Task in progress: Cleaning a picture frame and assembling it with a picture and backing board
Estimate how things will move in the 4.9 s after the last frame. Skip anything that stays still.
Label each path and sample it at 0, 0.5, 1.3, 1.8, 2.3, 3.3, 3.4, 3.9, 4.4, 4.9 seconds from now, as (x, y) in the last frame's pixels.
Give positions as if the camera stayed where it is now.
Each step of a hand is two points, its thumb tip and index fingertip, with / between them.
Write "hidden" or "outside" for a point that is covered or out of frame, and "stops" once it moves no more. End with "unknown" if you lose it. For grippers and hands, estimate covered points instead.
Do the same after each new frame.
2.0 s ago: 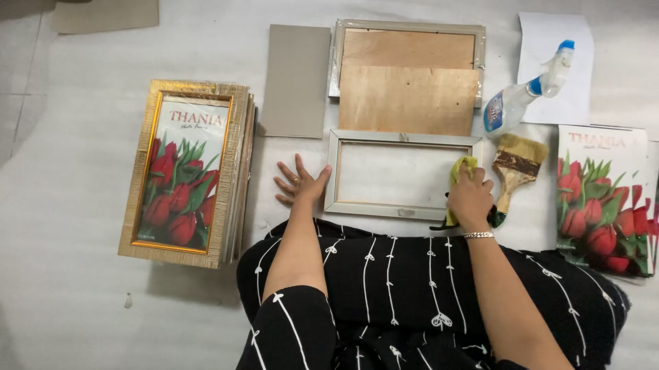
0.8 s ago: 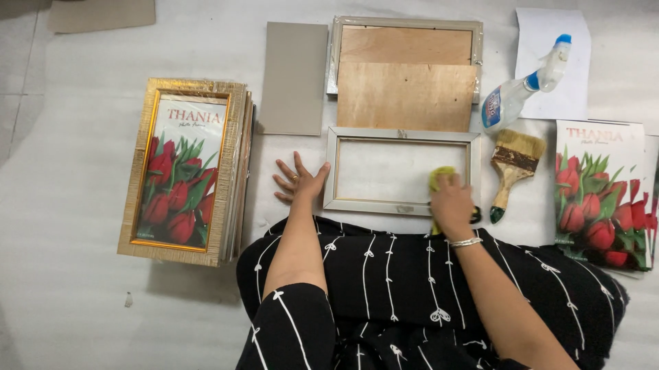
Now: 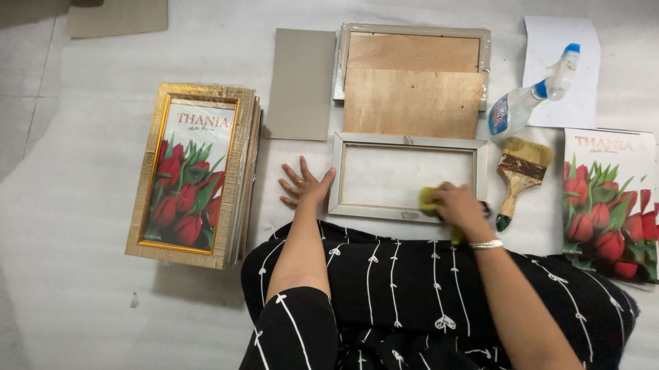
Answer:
yellow cleaning cloth with black trim: (433, 201) (417, 203) (440, 206) (403, 198) (398, 187) (368, 175) (412, 170) (442, 166) (359, 170) (474, 169)
right hand: (439, 206)/(432, 200) (418, 206)/(414, 206) (442, 209)/(439, 206) (404, 203)/(399, 198) (403, 201)/(392, 188) (367, 186)/(365, 170) (407, 181)/(408, 166) (431, 177)/(440, 161) (358, 183)/(354, 167) (466, 178)/(476, 162)

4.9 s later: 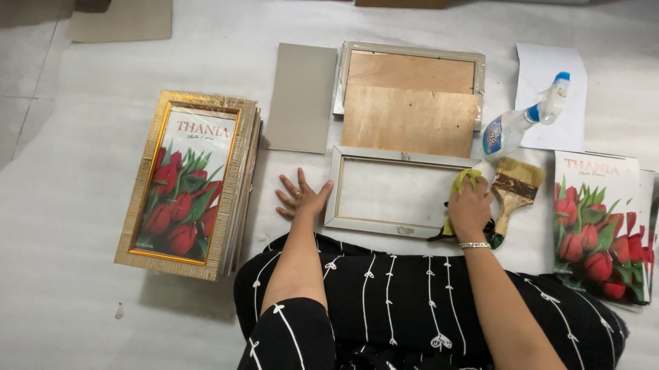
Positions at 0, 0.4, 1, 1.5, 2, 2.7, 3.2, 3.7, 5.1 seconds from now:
yellow cleaning cloth with black trim: (465, 185) (414, 175) (363, 168) (465, 177) (426, 176) (411, 182) (424, 184) (371, 192) (461, 219)
right hand: (457, 194)/(467, 179) (403, 185)/(412, 168) (358, 177)/(356, 161) (458, 184)/(467, 169) (416, 182)/(429, 168) (405, 193)/(409, 177) (414, 192)/(422, 176) (371, 204)/(365, 189) (464, 226)/(459, 217)

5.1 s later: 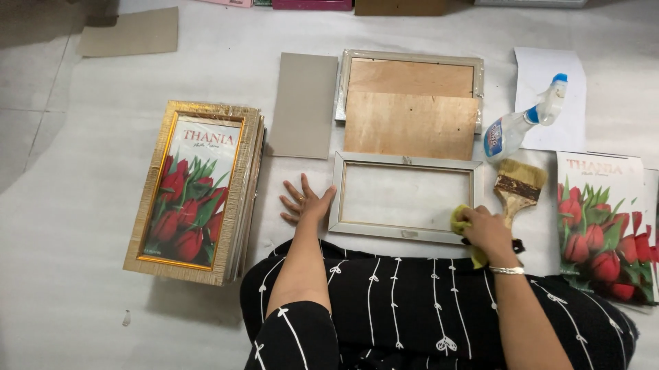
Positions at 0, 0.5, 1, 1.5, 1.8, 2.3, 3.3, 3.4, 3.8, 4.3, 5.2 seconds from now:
yellow cleaning cloth with black trim: (464, 222) (370, 205) (415, 220) (418, 219) (350, 215) (400, 220) (465, 180) (461, 189) (440, 195) (406, 210) (371, 210)
right hand: (468, 229)/(463, 220) (374, 216)/(367, 205) (422, 226)/(412, 218) (424, 228)/(413, 220) (356, 224)/(347, 217) (407, 227)/(399, 222) (467, 189)/(461, 176) (461, 199)/(454, 186) (447, 206)/(440, 195) (411, 222)/(402, 211) (377, 218)/(369, 213)

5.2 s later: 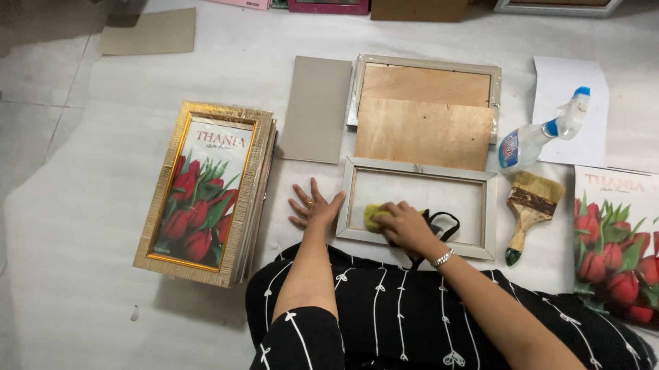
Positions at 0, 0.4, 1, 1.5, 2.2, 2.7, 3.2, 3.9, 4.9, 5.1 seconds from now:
yellow cleaning cloth with black trim: (378, 218) (388, 188) (374, 175) (356, 222) (361, 178) (355, 226) (363, 175) (396, 175) (419, 198) (420, 228)
right hand: (384, 226)/(376, 220) (390, 199)/(384, 188) (376, 185)/(370, 174) (365, 229)/(356, 226) (361, 188)/(358, 177) (358, 231)/(355, 227) (365, 187)/(359, 176) (397, 186)/(392, 176) (424, 209)/(416, 199) (430, 237)/(420, 231)

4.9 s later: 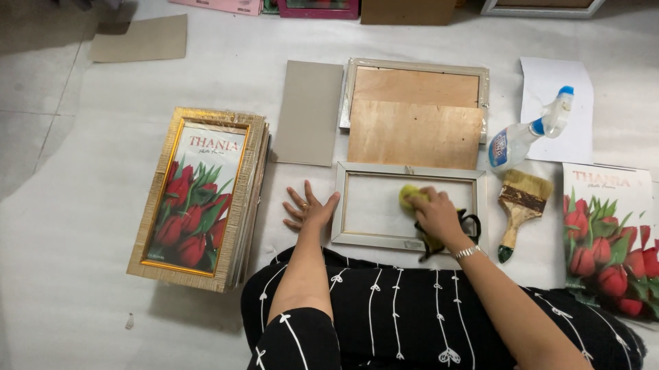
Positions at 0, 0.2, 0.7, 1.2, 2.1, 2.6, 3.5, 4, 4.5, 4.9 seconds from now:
yellow cleaning cloth with black trim: (413, 199) (415, 229) (434, 188) (444, 203) (460, 188) (464, 230) (468, 242) (349, 225) (451, 212) (414, 207)
right hand: (418, 210)/(411, 201) (425, 238)/(415, 233) (439, 197)/(429, 185) (450, 209)/(444, 200) (466, 194)/(462, 179) (466, 235)/(467, 225) (471, 249)/(469, 242) (353, 232)/(348, 225) (454, 221)/(449, 209) (409, 217)/(411, 201)

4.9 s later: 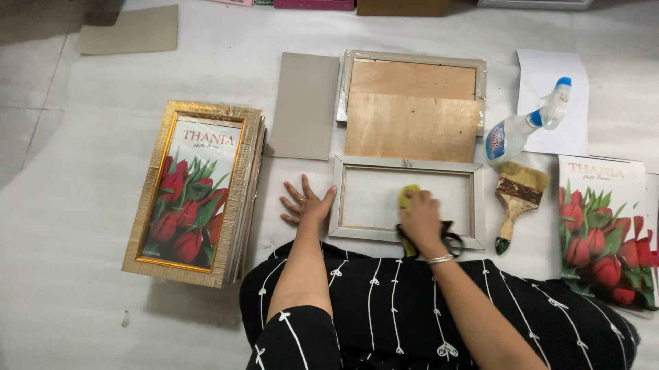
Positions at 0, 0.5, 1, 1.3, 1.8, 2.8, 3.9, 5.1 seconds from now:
yellow cleaning cloth with black trim: (410, 200) (383, 193) (425, 189) (349, 179) (417, 181) (356, 176) (347, 197) (380, 211)
right hand: (405, 211)/(407, 195) (381, 206)/(381, 197) (418, 198)/(420, 186) (346, 189)/(343, 175) (418, 192)/(415, 176) (349, 188)/(353, 167) (345, 210)/(342, 192) (386, 223)/(378, 212)

